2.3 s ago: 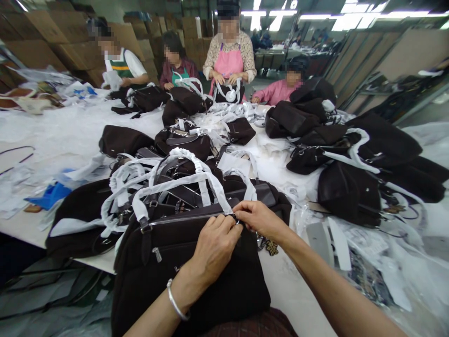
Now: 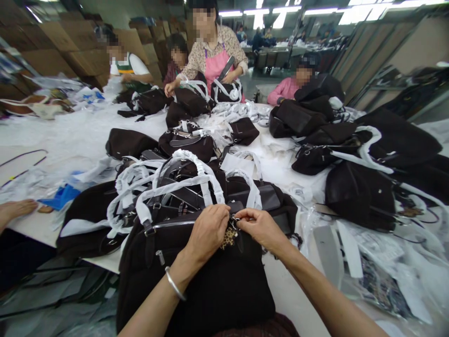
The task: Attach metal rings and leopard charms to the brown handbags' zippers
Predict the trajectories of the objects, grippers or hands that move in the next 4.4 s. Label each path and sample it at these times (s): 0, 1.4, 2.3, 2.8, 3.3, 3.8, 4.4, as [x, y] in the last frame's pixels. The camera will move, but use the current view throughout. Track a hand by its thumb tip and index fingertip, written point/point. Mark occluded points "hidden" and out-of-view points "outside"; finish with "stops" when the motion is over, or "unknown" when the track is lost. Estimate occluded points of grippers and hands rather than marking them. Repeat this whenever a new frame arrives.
leopard charm with metal ring: [229, 236] hidden [236, 231] [237, 231] [237, 227] [237, 225] [232, 230]
right hand: [236, 223]/[235, 220] [238, 221]/[235, 223] [244, 222]/[239, 220] [243, 222]/[238, 221] [240, 218]/[236, 220] [245, 212]/[238, 207] [241, 218]/[233, 213]

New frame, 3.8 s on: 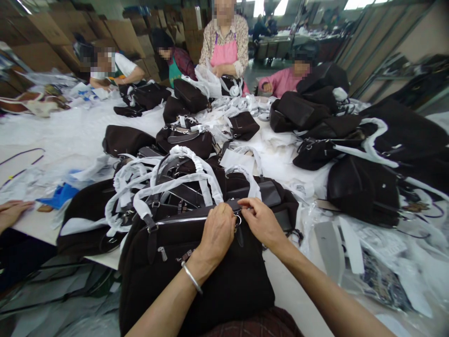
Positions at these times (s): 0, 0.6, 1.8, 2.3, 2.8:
dark brown handbag with white-wrapped handles: [197, 265] [197, 264] [190, 265] [172, 276] [176, 276]
right hand: [245, 211]/[238, 205] [241, 216]/[233, 211] [248, 205]/[244, 203] [229, 235]/[239, 194] [247, 212]/[254, 195]

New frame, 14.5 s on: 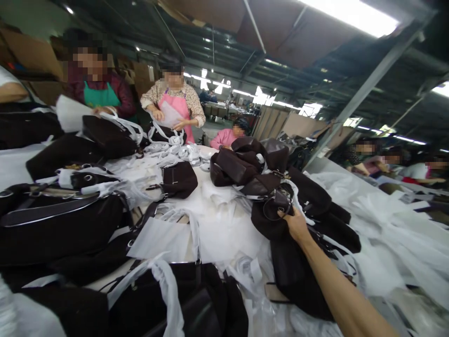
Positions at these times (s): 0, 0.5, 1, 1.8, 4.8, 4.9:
dark brown handbag with white-wrapped handles: [270, 212] [326, 255] hidden hidden hidden hidden
right hand: [273, 210]/[277, 205] [394, 281]/[378, 253] unknown

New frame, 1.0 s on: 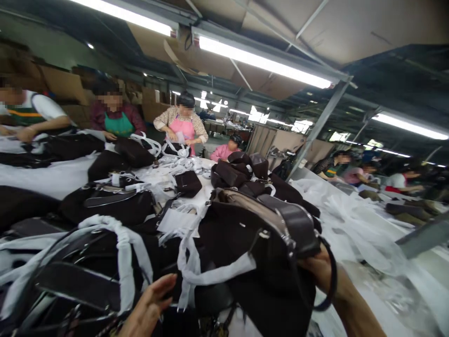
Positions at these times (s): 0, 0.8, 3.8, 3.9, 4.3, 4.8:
dark brown handbag with white-wrapped handles: [256, 262] outside hidden hidden hidden hidden

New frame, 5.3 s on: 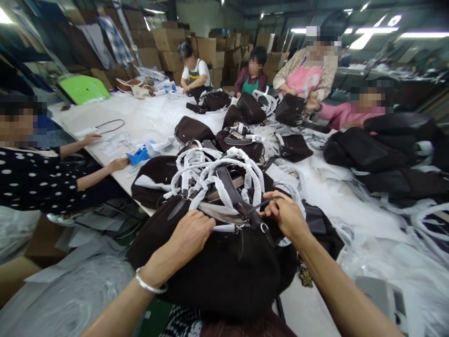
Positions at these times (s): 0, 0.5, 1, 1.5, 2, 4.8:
dark brown handbag with white-wrapped handles: [207, 262] [219, 242] [219, 246] [214, 246] [215, 243] [213, 247]
leopard charm with metal ring: [235, 226] [244, 218] [236, 228] stops
left hand: [212, 228]/[210, 230] [230, 184]/[231, 187] [228, 200]/[242, 199] [216, 193]/[228, 191] [214, 193]/[226, 191] outside/[363, 326]
right hand: [271, 196]/[267, 196] [297, 209]/[298, 205] [248, 194]/[253, 191] [271, 200]/[263, 201] [266, 202]/[262, 204] unknown

